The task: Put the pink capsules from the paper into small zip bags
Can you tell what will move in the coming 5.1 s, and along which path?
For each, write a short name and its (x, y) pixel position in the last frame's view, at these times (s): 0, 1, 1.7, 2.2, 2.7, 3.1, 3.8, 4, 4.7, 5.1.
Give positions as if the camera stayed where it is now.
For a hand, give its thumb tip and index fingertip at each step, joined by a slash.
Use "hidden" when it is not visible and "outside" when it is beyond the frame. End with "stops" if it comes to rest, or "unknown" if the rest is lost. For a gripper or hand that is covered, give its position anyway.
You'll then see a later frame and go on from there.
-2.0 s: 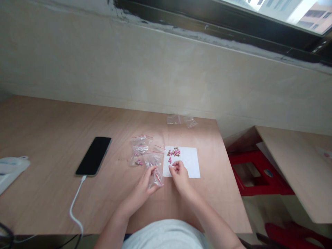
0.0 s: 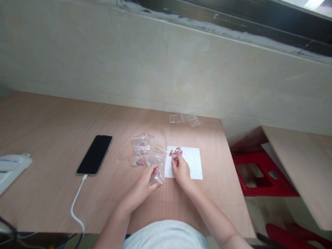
small clear zip bag: (158, 177) (160, 175) (159, 176) (158, 176) (161, 176) (164, 175) (168, 184) (166, 186) (165, 191) (165, 189)
left hand: (160, 182)/(160, 168) (162, 181)/(161, 166) (161, 180)/(160, 166) (160, 180)/(160, 166) (163, 180)/(162, 165) (165, 178)/(162, 162) (164, 181)/(164, 182) (163, 176)/(163, 184) (167, 182)/(164, 190) (165, 182)/(162, 190)
right hand: (174, 161)/(173, 162) (168, 171)/(167, 170) (168, 167)/(168, 165) (182, 157)/(181, 156) (166, 177)/(163, 173) (166, 181)/(164, 176) (177, 174)/(172, 170) (173, 176)/(169, 172) (170, 179)/(172, 180) (169, 179)/(170, 180)

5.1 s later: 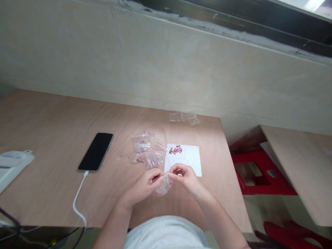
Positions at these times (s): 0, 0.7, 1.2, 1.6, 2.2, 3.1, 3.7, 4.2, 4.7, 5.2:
small clear zip bag: (164, 184) (167, 181) (168, 174) (169, 178) (160, 182) (156, 163) stops
small clear zip bag: (194, 120) (194, 120) (194, 120) (194, 120) (194, 120) (192, 119) (198, 125) (206, 133) (174, 177) (171, 181)
left hand: (164, 177)/(161, 185) (166, 176)/(167, 180) (162, 175)/(164, 179) (164, 178)/(164, 181) (159, 176)/(160, 181) (141, 162)/(145, 155) (142, 168)/(146, 162) (148, 170)/(153, 166) (174, 183)/(176, 180) (168, 178)/(169, 183)
right hand: (169, 174)/(170, 175) (170, 172)/(172, 174) (172, 170)/(174, 172) (171, 175)/(170, 178) (165, 177)/(165, 177) (193, 129)/(191, 122) (196, 135)/(195, 135) (208, 137)/(206, 138) (171, 175)/(172, 180) (167, 180)/(169, 185)

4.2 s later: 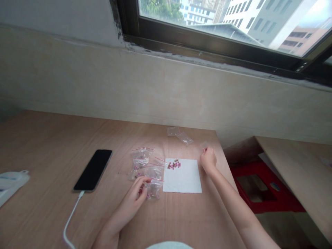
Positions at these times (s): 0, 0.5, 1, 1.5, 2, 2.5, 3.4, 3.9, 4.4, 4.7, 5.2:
small clear zip bag: (204, 147) (173, 192) (171, 196) (172, 198) (171, 202) (171, 198) (161, 186) (160, 184) (161, 184) (164, 183) (164, 181)
left hand: (148, 187)/(153, 183) (174, 201)/(176, 197) (168, 195)/(169, 200) (166, 205)/(165, 207) (168, 207)/(165, 211) (164, 198)/(159, 201) (163, 198)/(162, 183) (163, 196)/(163, 181) (166, 193)/(166, 180) stops
right hand: (206, 151)/(205, 151) (171, 191)/(172, 198) (167, 197)/(169, 203) (164, 206)/(165, 214) (167, 208)/(166, 219) (174, 201)/(178, 206) (178, 162)/(176, 161) (180, 159)/(178, 159) (166, 188)/(164, 188) (182, 168)/(182, 165) (181, 166)/(181, 166)

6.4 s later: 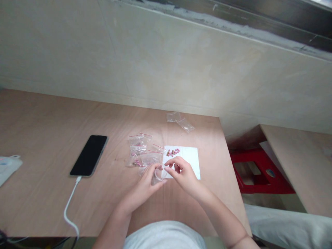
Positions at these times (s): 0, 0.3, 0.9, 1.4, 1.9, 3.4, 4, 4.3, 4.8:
small clear zip bag: (160, 174) (160, 173) (157, 173) (159, 174) (159, 173) (163, 199) (162, 195) (160, 203) (159, 204)
left hand: (165, 180)/(163, 167) (164, 180)/(162, 167) (164, 179)/(163, 167) (164, 181)/(162, 169) (164, 179)/(163, 167) (160, 183)/(163, 165) (155, 185)/(158, 184) (158, 188)/(160, 191) (160, 189)/(160, 195)
right hand: (168, 167)/(167, 166) (178, 150)/(175, 151) (174, 155)/(172, 157) (180, 150)/(178, 151) (167, 167)/(164, 165) (168, 179)/(168, 173) (172, 176)/(174, 177) (166, 186)/(167, 186) (167, 187)/(170, 187)

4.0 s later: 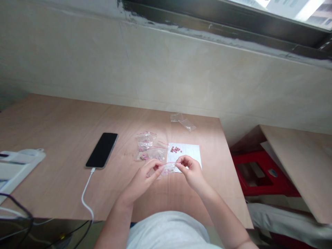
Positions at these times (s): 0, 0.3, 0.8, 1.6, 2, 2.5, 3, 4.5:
small clear zip bag: (169, 169) (167, 175) (167, 177) (155, 185) (150, 165) stops
small clear zip bag: (188, 124) (188, 124) (188, 124) (188, 124) (188, 124) (194, 127) (168, 170) (169, 182)
left hand: (162, 169)/(164, 170) (164, 172)/(166, 176) (166, 173)/(166, 179) (153, 179)/(152, 185) (145, 158)/(143, 160) (144, 152)/(142, 152) (161, 167)/(161, 171) (172, 181)/(170, 187)
right hand: (176, 164)/(178, 165) (171, 172)/(171, 172) (171, 173)/(174, 174) (163, 184)/(168, 185) (184, 133)/(185, 131) (195, 132)/(196, 129) (179, 174)/(174, 173) (170, 182)/(173, 187)

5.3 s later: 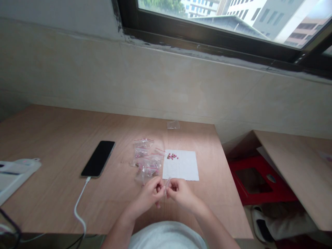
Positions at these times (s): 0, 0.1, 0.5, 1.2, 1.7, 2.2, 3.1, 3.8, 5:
small clear zip bag: (166, 187) (166, 188) (166, 184) (163, 187) (164, 187) (161, 171) (160, 173) (160, 172) (159, 169)
left hand: (166, 188)/(162, 192) (167, 188)/(163, 192) (163, 183)/(159, 187) (157, 187)/(168, 175) (159, 189)/(170, 180) (164, 178)/(163, 168) (162, 179)/(162, 170) (162, 178)/(161, 169) (161, 175)/(159, 163)
right hand: (166, 189)/(168, 194) (165, 190)/(168, 195) (173, 184)/(172, 189) (169, 191)/(170, 196) (169, 189)/(170, 195) (178, 160)/(177, 165) (176, 161)/(175, 158) (173, 160)/(172, 159) (176, 158)/(175, 158)

